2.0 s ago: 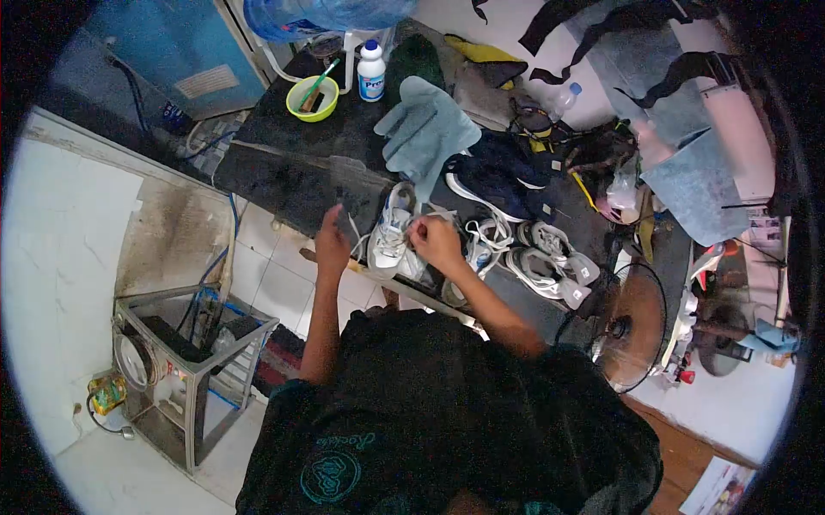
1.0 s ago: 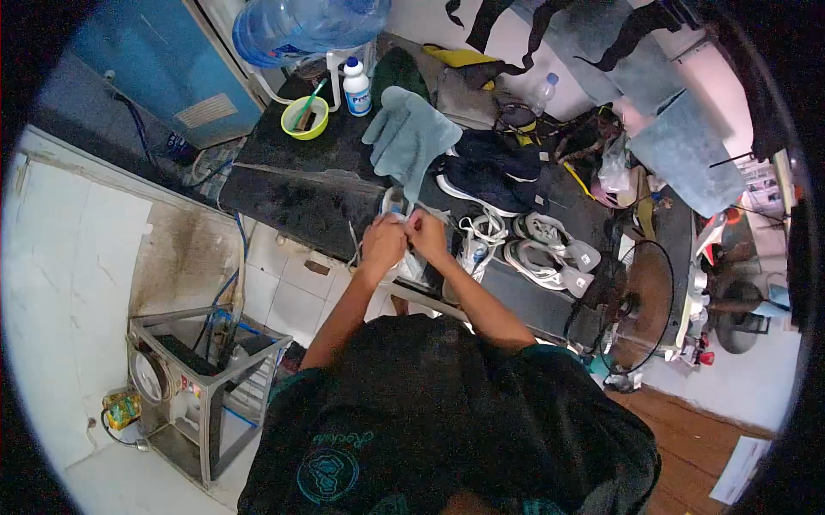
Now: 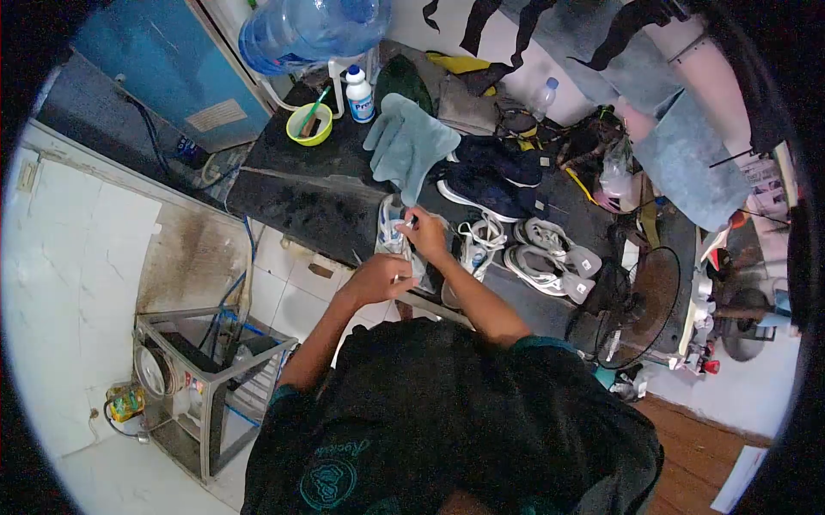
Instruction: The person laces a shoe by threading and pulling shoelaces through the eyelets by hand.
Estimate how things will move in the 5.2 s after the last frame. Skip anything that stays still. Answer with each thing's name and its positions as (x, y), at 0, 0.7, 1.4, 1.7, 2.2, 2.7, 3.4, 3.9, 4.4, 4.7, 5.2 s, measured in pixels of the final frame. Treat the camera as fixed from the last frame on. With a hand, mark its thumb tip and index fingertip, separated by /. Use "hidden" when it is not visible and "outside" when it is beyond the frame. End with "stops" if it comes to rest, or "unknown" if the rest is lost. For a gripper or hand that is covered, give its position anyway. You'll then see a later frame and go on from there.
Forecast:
white sneaker with blue tongue label: (392, 237) (387, 239) (384, 232) (393, 235) (384, 253) (395, 237) (393, 241) (394, 235) stops
white shoelace: (398, 255) (393, 252) (391, 252) (380, 251) (390, 246) (392, 239) (390, 237) (391, 238) (383, 245) stops
left hand: (413, 282)/(403, 276) (398, 280)/(396, 275) (388, 291)/(379, 293) (372, 273)/(371, 279) (421, 208)/(429, 163) (383, 243)/(377, 234) (388, 236)/(380, 235) (386, 239)/(378, 243) (399, 259)/(380, 223) (392, 256)/(380, 223) (392, 260)/(378, 226)
right hand: (397, 227)/(409, 219) (407, 222)/(419, 220) (402, 228)/(407, 219) (407, 231)/(412, 223) (386, 229)/(386, 235) (408, 235)/(408, 224) (398, 241)/(402, 238) (398, 233)/(402, 229) (381, 245)/(387, 245) (388, 250)/(392, 244) (374, 271)/(373, 261)

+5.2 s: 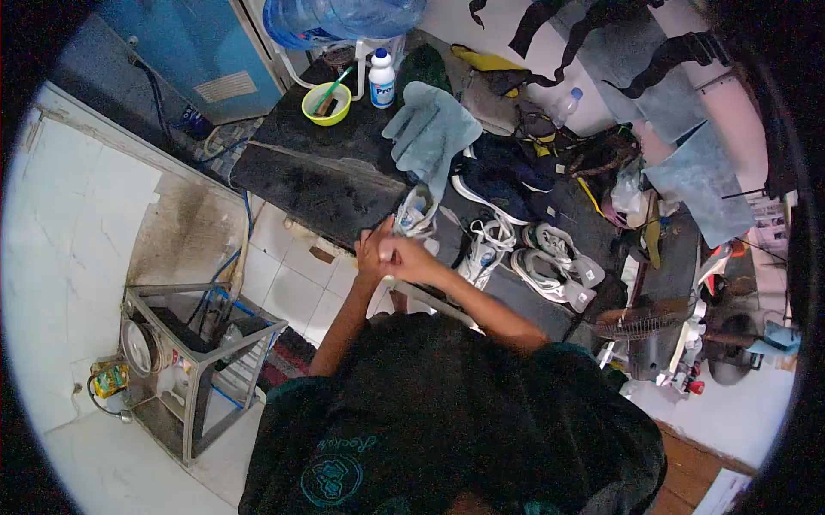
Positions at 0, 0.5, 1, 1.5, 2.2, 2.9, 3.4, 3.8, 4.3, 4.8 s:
white sneaker with blue tongue label: (406, 221) (408, 224) (409, 224) (397, 238) (412, 228) (410, 227) (408, 225) (400, 226) (396, 227) (393, 226)
white shoelace: (394, 237) (385, 244) (374, 245) (353, 186) (409, 227) (413, 236) (408, 244) (398, 250) (377, 245) (362, 249)
left hand: (400, 251)/(390, 215) (404, 249)/(395, 219) (406, 245)/(394, 215) (401, 241)/(389, 228) (406, 239)/(403, 235) (409, 236)/(400, 233) (403, 266)/(396, 256) (390, 284)/(387, 276) (368, 276)/(359, 276) (345, 293)/(340, 285)
right hand: (383, 261)/(383, 250) (374, 282)/(370, 276) (360, 296)/(352, 287) (389, 213)/(379, 182) (421, 230)/(419, 223) (419, 234)/(422, 227) (424, 236)/(426, 230) (416, 231)/(420, 228) (415, 231)/(418, 225) (410, 228)/(414, 221)

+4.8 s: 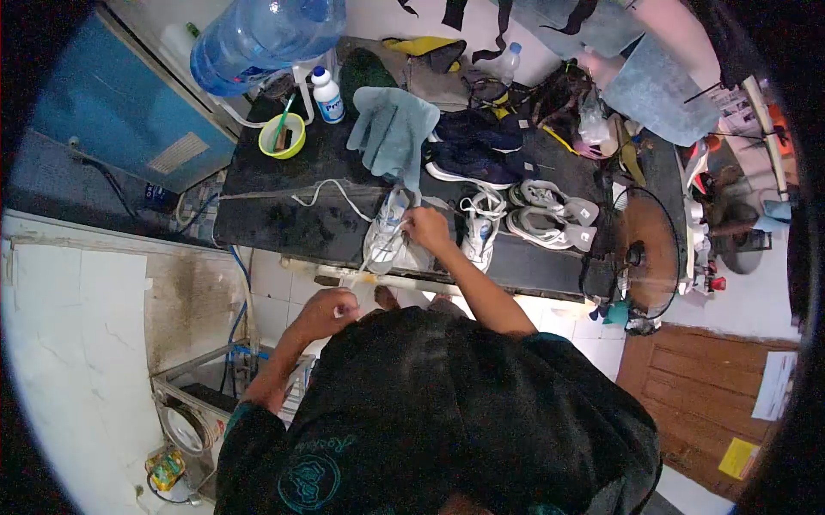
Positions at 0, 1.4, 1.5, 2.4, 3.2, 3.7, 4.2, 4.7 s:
white shoelace: (367, 263) (380, 246) (388, 232) (385, 230) (385, 230) (385, 235) (392, 233) (394, 240)
left hand: (366, 310)/(358, 304) (385, 263)/(374, 258) (394, 242)/(383, 239) (390, 238)/(383, 241) (396, 235)/(391, 238) (390, 238)/(387, 243) (393, 239)/(391, 241) (398, 243)/(393, 246)
right hand: (403, 227)/(405, 219) (394, 231)/(390, 222) (393, 229)/(388, 220) (391, 230)/(389, 225) (386, 231)/(391, 224) (390, 228)/(391, 226) (392, 230)/(387, 231) (397, 236)/(395, 234)

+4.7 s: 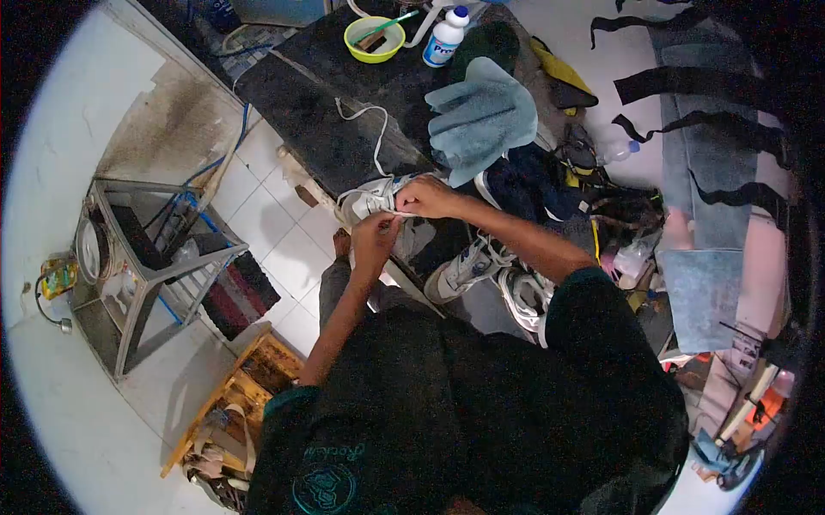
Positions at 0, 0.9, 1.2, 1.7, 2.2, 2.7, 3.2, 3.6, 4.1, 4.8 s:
white sneaker with blue tongue label: (382, 202) (390, 202) (403, 201) (395, 200) (395, 200) (395, 200) (392, 197) (400, 198) stops
white shoelace: (398, 214) (390, 215) (389, 223) (343, 217) (427, 164) (450, 227) (391, 236) (384, 206) (378, 202) (378, 197)
left hand: (400, 219)/(393, 218) (395, 238)/(391, 236) (418, 182)/(422, 171) (314, 219)/(315, 212) (343, 195)/(346, 187) (378, 190)/(381, 184) (380, 302)/(401, 296) (370, 198)/(392, 176) (363, 214)/(390, 183) (366, 217)/(385, 180)
right hand: (404, 212)/(403, 208) (400, 209)/(400, 193) (376, 241)/(372, 246) (313, 247)/(317, 255) (527, 199)/(499, 209) (544, 276)/(581, 285) (381, 208)/(397, 209) (380, 204)/(389, 201) (377, 202)/(385, 200) (379, 196)/(391, 200)

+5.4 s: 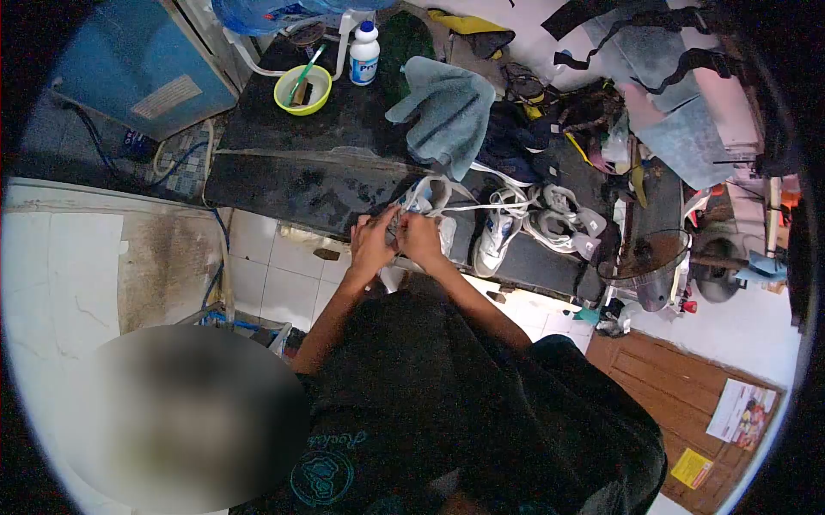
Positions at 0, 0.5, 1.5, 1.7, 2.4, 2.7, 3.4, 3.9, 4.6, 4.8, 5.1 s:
white shoelace: (397, 224) (403, 227) (385, 238) (375, 243) (380, 240) (376, 219) (381, 215) (380, 214) (387, 180) (393, 185) (410, 231)
left hand: (396, 243)/(397, 205) (400, 244)/(402, 207) (405, 239)/(402, 210) (406, 237)/(403, 205) (407, 239)/(408, 207) (401, 221)/(402, 212) (396, 217)/(398, 207) (400, 210)/(396, 205) (384, 200)/(375, 182) (386, 222)/(381, 212) (410, 238)/(411, 225)
right hand: (399, 231)/(400, 228) (397, 232)/(410, 235) (354, 293)/(349, 276) (344, 299)/(343, 291) (352, 285)/(355, 283) (418, 217)/(420, 212) (412, 216)/(413, 209) (411, 217)/(412, 211) (416, 229)/(418, 222) (427, 223)/(428, 217) (420, 235)/(424, 232)

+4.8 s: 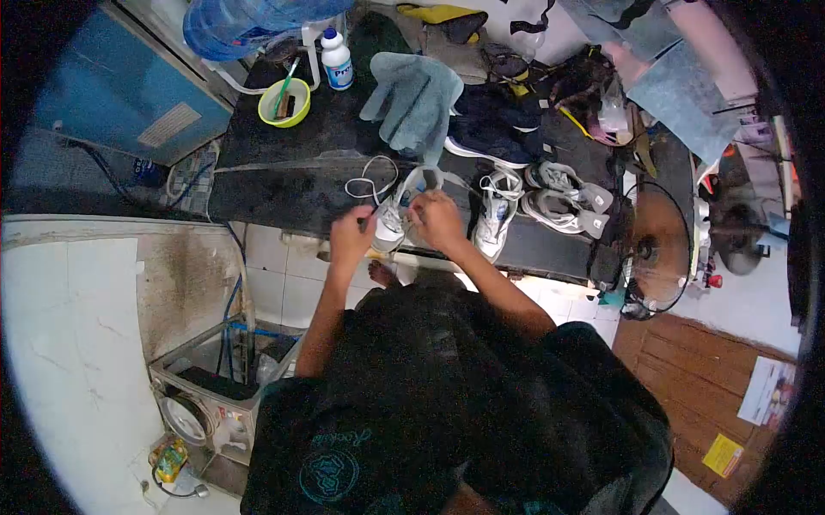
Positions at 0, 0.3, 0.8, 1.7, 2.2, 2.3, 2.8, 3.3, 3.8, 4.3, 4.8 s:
white shoelace: (375, 182) (399, 225) (394, 228) (402, 219) (406, 231) (418, 240) (419, 249) (397, 262) (409, 298) (460, 165) (407, 184)
left hand: (373, 218)/(369, 209) (399, 232)/(398, 219) (399, 231)/(396, 219) (406, 234)/(401, 230) (417, 254)/(407, 250) (433, 264)/(421, 257) (423, 293)/(416, 280) (398, 312)/(394, 309) (400, 350)/(399, 345) (470, 171)/(469, 159) (475, 199)/(482, 182)
right hand: (413, 214)/(414, 209) (410, 228)/(416, 225) (402, 231)/(407, 233) (427, 207)/(421, 184) (418, 208)/(419, 185) (416, 208)/(419, 186) (418, 209)/(424, 188) (416, 210)/(423, 191) (410, 205)/(420, 190) (387, 247)/(382, 233) (419, 203)/(416, 178)

